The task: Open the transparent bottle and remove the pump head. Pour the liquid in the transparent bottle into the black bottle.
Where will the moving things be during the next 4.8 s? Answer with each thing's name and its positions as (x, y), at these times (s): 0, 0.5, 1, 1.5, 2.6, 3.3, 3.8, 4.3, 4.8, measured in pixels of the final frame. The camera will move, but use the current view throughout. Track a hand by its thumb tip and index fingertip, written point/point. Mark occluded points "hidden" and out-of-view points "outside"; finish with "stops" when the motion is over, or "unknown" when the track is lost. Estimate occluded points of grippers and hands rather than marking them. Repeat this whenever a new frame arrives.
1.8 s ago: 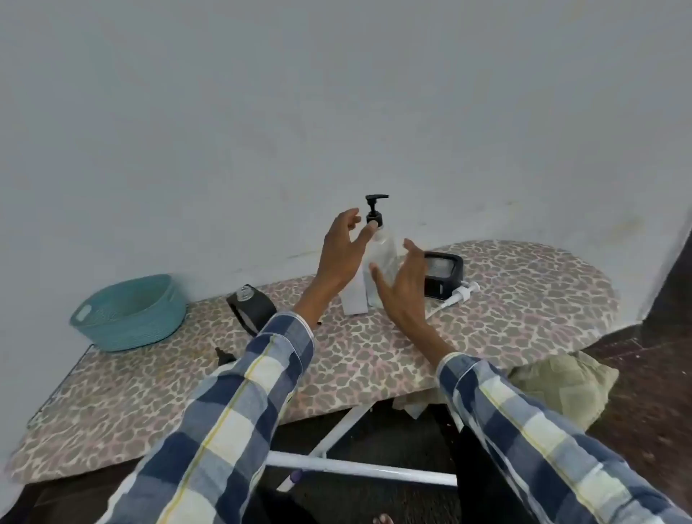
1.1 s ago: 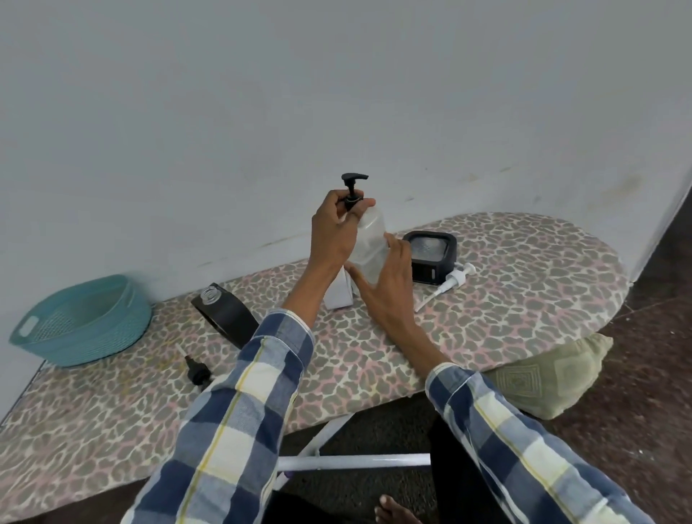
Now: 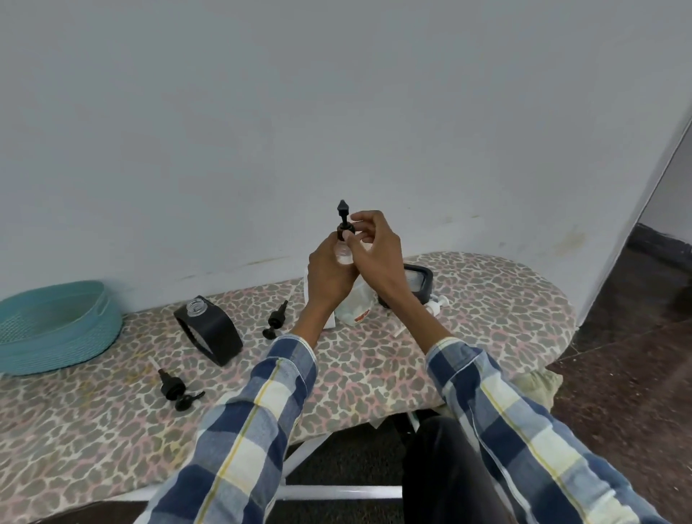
transparent bottle: (353, 286) (355, 291) (357, 298) (367, 291) (370, 282) (372, 278) (370, 281) (364, 278) (357, 277)
black pump head with long tube: (345, 224) (350, 223) (355, 227) (376, 231) (456, 139) (457, 246) (439, 276) hidden hidden
black square bottle with clear window: (416, 283) (416, 283) (416, 283) (416, 283) (416, 283) (416, 283) (416, 283) (403, 289) (406, 287)
left hand: (360, 257)/(356, 236) (358, 256)/(357, 235) (358, 259)/(358, 239) (383, 264)/(378, 238) (394, 265)/(376, 238) (392, 267)/(376, 239) (392, 266)/(375, 239) (386, 260)/(357, 238) (367, 268)/(335, 232)
right hand: (347, 235)/(356, 220) (345, 232)/(354, 222) (341, 238)/(361, 231) (358, 239)/(377, 232) (441, 143)/(450, 141) (450, 246)/(457, 248) (444, 282)/(453, 281) (386, 299)/(406, 260) (394, 307)/(412, 257)

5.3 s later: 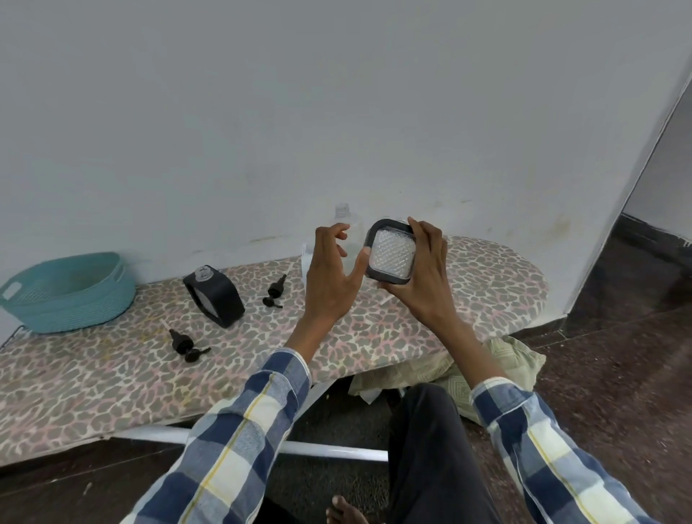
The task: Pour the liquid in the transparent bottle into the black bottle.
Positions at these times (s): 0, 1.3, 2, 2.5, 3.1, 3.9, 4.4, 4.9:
transparent bottle: (346, 240) (347, 246) (343, 251) (338, 272) (338, 278) (342, 272) (345, 269) (345, 266)
black square bottle with clear window: (391, 252) (235, 313) (243, 315) (245, 325) (247, 330) stops
left hand: (366, 249)/(347, 227) (267, 299)/(257, 279) stops
right hand: (377, 279)/(412, 223) (329, 267)/(359, 245) (332, 278)/(350, 236) (345, 305)/(342, 252) (352, 306)/(340, 253) (358, 302)/(338, 246) (360, 299)/(336, 243) (361, 296)/(335, 241)

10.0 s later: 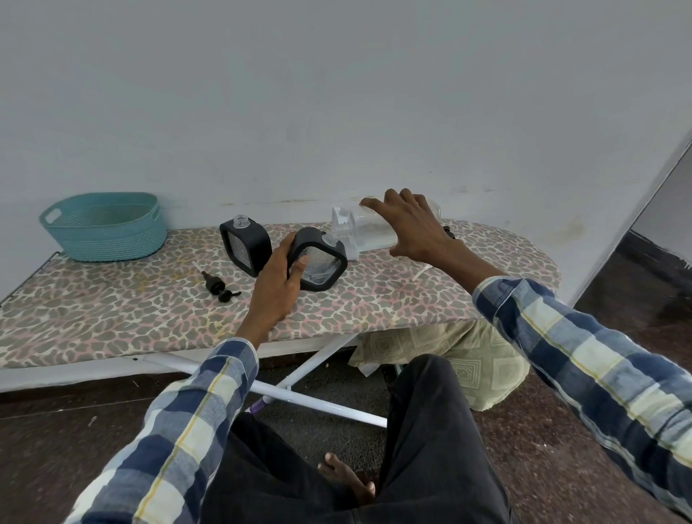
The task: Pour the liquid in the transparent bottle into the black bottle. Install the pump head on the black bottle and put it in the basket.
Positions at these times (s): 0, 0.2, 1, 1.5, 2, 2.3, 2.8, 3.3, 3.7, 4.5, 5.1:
transparent bottle: (377, 227) (377, 227) (378, 227) (377, 226) (376, 226) (377, 228) (367, 236) (389, 231) stops
black pump head with short tube: (216, 286) (216, 286) (216, 286) (216, 286) (216, 286) (216, 286) (216, 286) (216, 286) (216, 286) (221, 270) (225, 257)
left hand: (305, 256)/(292, 234) (305, 256)/(292, 234) (304, 256)/(291, 234) (305, 256)/(292, 235) (305, 255)/(292, 234) (306, 256)/(294, 234) (302, 252)/(286, 239) (305, 258)/(293, 247) (309, 257)/(297, 254) (217, 279)/(236, 269) (232, 268)/(231, 245)
right hand: (394, 255)/(370, 203) (394, 255)/(370, 203) (396, 254)/(369, 204) (396, 253)/(369, 204) (394, 252)/(368, 202) (393, 254)/(369, 204) (368, 265)/(374, 210) (362, 247)/(402, 217) (376, 246)/(408, 226) (295, 264)/(323, 231) (296, 267)/(328, 234)

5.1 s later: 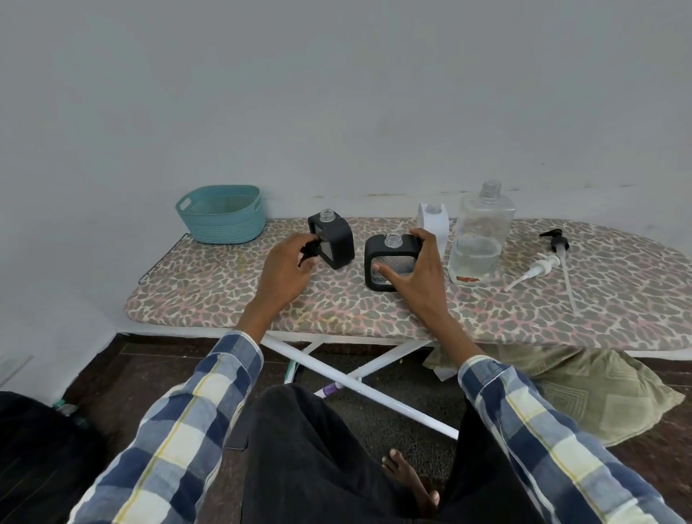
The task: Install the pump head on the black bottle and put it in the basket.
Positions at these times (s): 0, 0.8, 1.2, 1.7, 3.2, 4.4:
black pump head with short tube: (309, 250) (349, 197) (388, 209) (394, 229) stops
left hand: (315, 260)/(316, 238) (356, 199)/(351, 193) (395, 219)/(394, 204) (404, 240)/(400, 230) (398, 235)/(397, 228) (400, 236)/(390, 230)

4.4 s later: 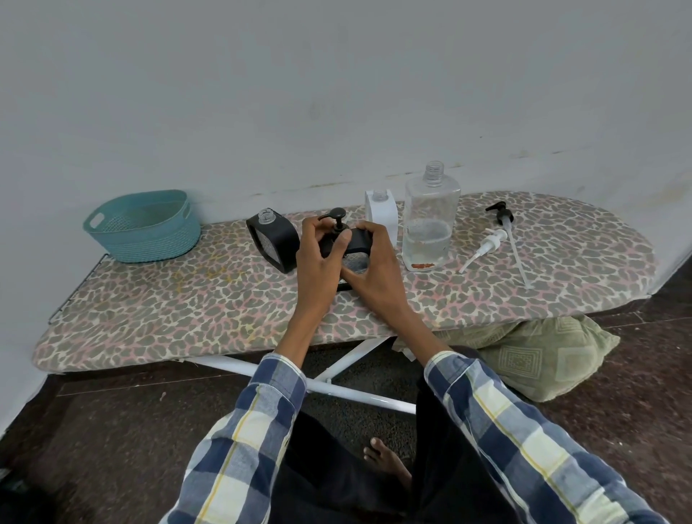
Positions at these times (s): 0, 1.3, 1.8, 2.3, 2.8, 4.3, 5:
black square bottle with clear window: (348, 257) (345, 261) (345, 261) (344, 260) (339, 259) (309, 268) (166, 250)
black pump head with short tube: (338, 224) (339, 222) (339, 223) (332, 223) (321, 224) (308, 225) (164, 216)
left hand: (347, 231)/(335, 225) (346, 249)/(334, 221) (349, 253)/(335, 230) (345, 249)/(329, 231) (337, 249)/(318, 234) (313, 250)/(290, 228) (171, 251)/(130, 222)
right hand: (335, 260)/(360, 228) (333, 236)/(334, 227) (334, 239)/(336, 223) (332, 240)/(334, 222) (324, 241)/(332, 204) (293, 253)/(320, 224) (146, 259)/(178, 210)

